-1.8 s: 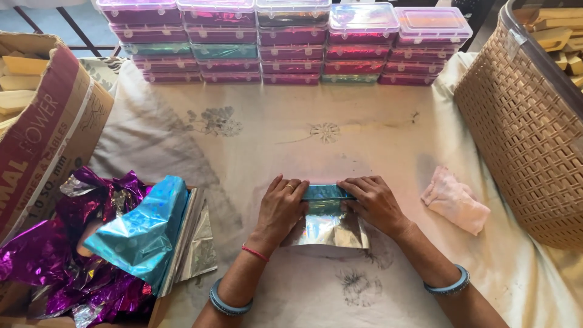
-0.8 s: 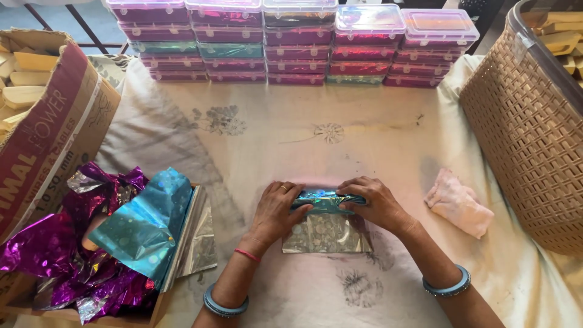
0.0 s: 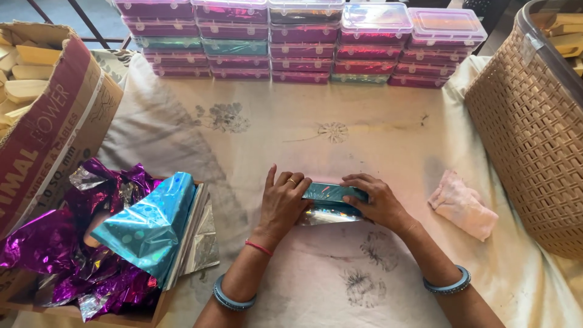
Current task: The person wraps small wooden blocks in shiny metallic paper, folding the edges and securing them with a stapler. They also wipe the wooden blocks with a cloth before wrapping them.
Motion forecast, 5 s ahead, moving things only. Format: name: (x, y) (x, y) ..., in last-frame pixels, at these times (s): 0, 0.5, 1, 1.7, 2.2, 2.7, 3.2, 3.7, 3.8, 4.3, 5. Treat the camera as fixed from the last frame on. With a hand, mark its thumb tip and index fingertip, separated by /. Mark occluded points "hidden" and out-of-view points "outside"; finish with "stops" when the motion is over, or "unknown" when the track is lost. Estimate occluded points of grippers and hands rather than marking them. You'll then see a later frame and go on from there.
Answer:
block wrapped in blue metallic paper: (332, 195) (327, 198) (325, 199) (324, 206) (342, 184) (409, 139) (416, 145) stops
left hand: (310, 205)/(309, 183) (307, 208)/(301, 185) (308, 209)/(301, 189) (307, 216)/(301, 194) (347, 264)/(344, 236) (366, 314)/(364, 315) (369, 311)/(363, 314) (368, 315)/(360, 311) (364, 314)/(359, 310) (356, 302)/(353, 303) (377, 221)/(377, 218)
right hand: (344, 201)/(343, 184) (347, 209)/(346, 195) (343, 211)/(339, 188) (341, 221)/(336, 195) (360, 203)/(361, 179) (410, 160)/(426, 145) (422, 162)/(435, 149) (463, 169)/(466, 163) (457, 174)/(462, 167) outside outside

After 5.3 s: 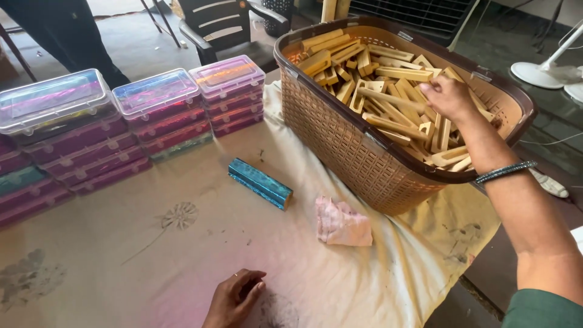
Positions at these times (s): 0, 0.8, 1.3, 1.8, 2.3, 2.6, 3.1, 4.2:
pink wiping cloth: (342, 224) (342, 224) (342, 224) (342, 224) (342, 224) (342, 224) (342, 224) outside
slotted wooden block: hidden hidden hidden (331, 160) (217, 271) (212, 271) (176, 324) (174, 303)
slotted wooden block: hidden hidden hidden (271, 164) (204, 282) outside stops
left hand: (261, 285)/(262, 278) (261, 285)/(262, 279) (257, 289)/(258, 283) (233, 279)/(229, 266) (156, 307)/(153, 290) (154, 314)/(154, 294) (149, 326)/(168, 302) (156, 303)/(165, 280)
right hand: (420, 90)/(434, 84) (410, 117)/(411, 98) (413, 119)/(414, 113) (337, 176)/(337, 168) (239, 249)/(241, 224) (230, 282)/(223, 263) outside outside/(156, 316)

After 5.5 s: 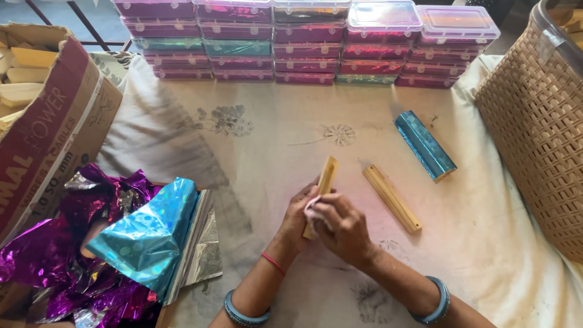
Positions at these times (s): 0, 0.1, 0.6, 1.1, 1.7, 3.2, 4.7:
pink wiping cloth: (315, 211) (329, 192) (297, 226) (330, 180) (285, 236) (325, 172) (334, 194)
slotted wooden block: (321, 196) (327, 200) (305, 187) (322, 197) (315, 171) (324, 204) (325, 200)
left hand: (312, 185)/(328, 181) (320, 189)/(333, 185) (297, 180)/(312, 180) (321, 187)/(331, 173) (309, 180)/(316, 176) (318, 195)/(332, 187) (330, 196)/(319, 171)
right hand: (312, 217)/(314, 206) (325, 196)/(328, 188) (298, 234)/(295, 225) (334, 182)/(334, 171) (311, 221)/(305, 213) (325, 186)/(319, 168) (334, 189)/(334, 179)

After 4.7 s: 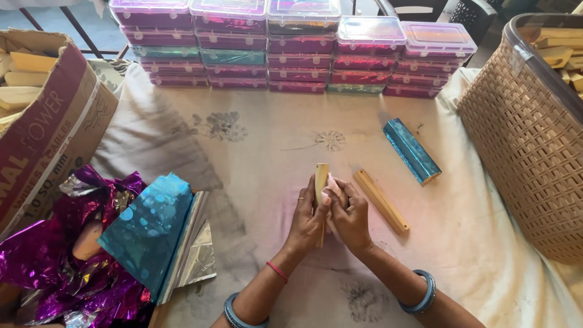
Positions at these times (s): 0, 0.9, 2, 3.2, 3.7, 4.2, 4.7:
pink wiping cloth: (332, 188) (314, 234) (324, 194) (303, 208) (302, 200) (325, 177) (375, 187)
slotted wooden block: (321, 202) (302, 188) (317, 227) (307, 207) (302, 192) (322, 214) (285, 180)
left hand: (326, 197)/(315, 174) (304, 185)/(312, 190) (320, 195)/(338, 205) (294, 186)/(319, 188) (286, 183)/(314, 172) (321, 194)/(335, 187) (298, 184)/(272, 160)
right hand: (330, 190)/(329, 181) (310, 214)/(310, 212) (327, 195)/(327, 190) (305, 220)/(304, 197) (307, 218)/(306, 189) (325, 190)/(329, 168) (371, 194)/(374, 170)

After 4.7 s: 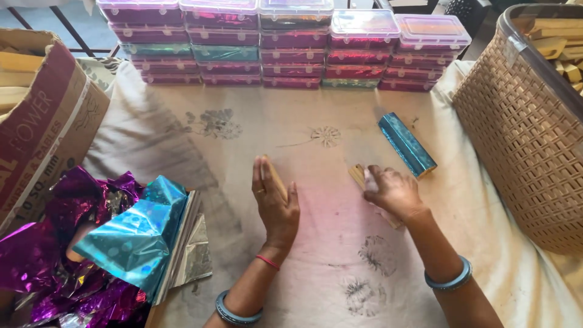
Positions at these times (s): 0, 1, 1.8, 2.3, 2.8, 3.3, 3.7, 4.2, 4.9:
pink wiping cloth: (372, 185) (358, 192) (316, 153) (309, 180) (324, 182) (321, 206) (308, 163) (291, 203) (337, 156)
slotted wooden block: (276, 182) (256, 186) stops
slotted wooden block: (376, 196) (345, 198) (316, 199) (303, 191) (307, 195) (299, 194) (312, 198) (293, 177) (322, 194)
left hand: (293, 183)/(266, 160) (318, 194)/(321, 177) (308, 186)/(319, 170) (293, 179)/(302, 163) (307, 182)/(310, 164) (291, 178)/(295, 162) (297, 181)/(323, 176) (281, 178)/(305, 163) (325, 197)/(335, 188)
right hand: (367, 192)/(371, 168) (342, 186)/(346, 177) (313, 166)/(316, 146) (306, 189)/(311, 180) (318, 169)/(318, 161) (321, 216)/(321, 203) (307, 184)/(307, 165) (291, 225)/(284, 205) (333, 145)/(328, 142)

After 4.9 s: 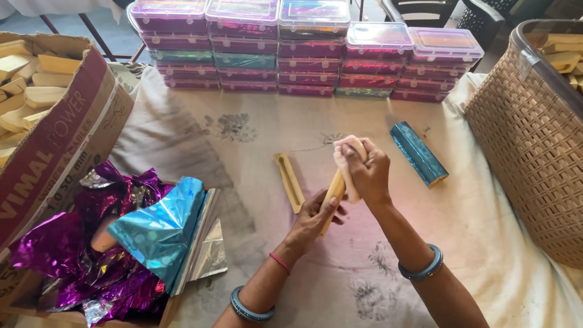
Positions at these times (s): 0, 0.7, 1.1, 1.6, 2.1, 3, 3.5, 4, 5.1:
pink wiping cloth: (349, 159) (314, 209) (318, 208) (350, 185) (314, 226) (320, 195) (294, 232) (349, 173) (319, 205)
slotted wooden block: (333, 196) (300, 179) (305, 183) (327, 207) (312, 189) (311, 194) (307, 189) (327, 216) (314, 199)
left hand: (336, 200)/(345, 191) (294, 182)/(298, 168) (301, 181)/(312, 177) (329, 194)/(334, 175) (305, 177)/(313, 163) (313, 183)/(313, 163) (295, 176)/(313, 183) (330, 194)/(342, 186) (307, 180)/(322, 177)
right hand: (345, 148)/(341, 146) (310, 208)/(317, 183) (315, 210)/(314, 194) (342, 180)/(351, 167) (314, 229)/(307, 223) (324, 209)/(313, 200) (304, 243)/(292, 234) (344, 182)/(344, 173) (315, 212)/(315, 197)

